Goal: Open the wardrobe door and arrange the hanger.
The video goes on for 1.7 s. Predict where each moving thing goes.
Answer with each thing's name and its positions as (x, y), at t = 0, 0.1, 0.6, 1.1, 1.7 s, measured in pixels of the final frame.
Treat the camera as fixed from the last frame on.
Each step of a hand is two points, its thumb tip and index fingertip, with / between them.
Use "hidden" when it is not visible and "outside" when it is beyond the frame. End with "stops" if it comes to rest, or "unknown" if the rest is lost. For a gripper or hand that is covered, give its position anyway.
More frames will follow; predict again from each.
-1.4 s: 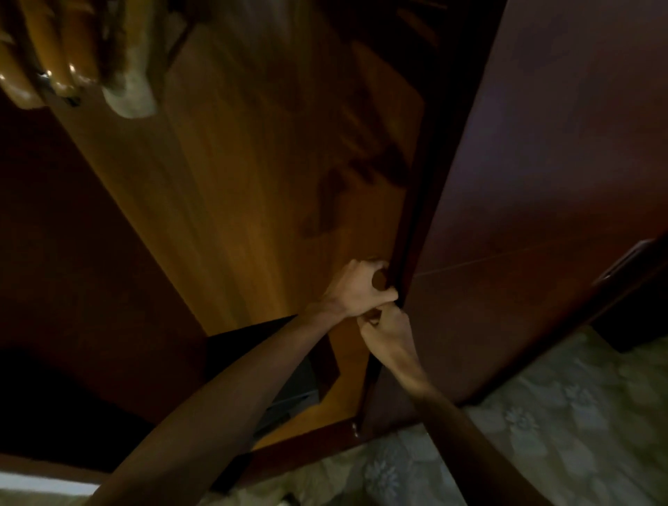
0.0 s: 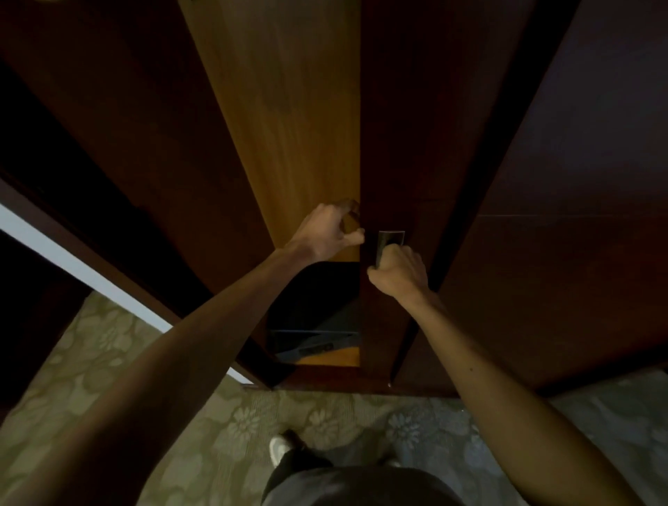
dark red-brown sliding wardrobe door: (423, 188) (414, 187) (372, 198) (301, 201) (269, 201)
left hand: (363, 231)/(361, 221) (353, 229)/(350, 219) (276, 228)/(274, 218) (186, 228)/(174, 251) (159, 231)/(156, 242)
right hand: (370, 266)/(380, 266) (363, 263)/(371, 263) (288, 262)/(300, 262) (215, 268)/(225, 268) (168, 263)/(177, 269)

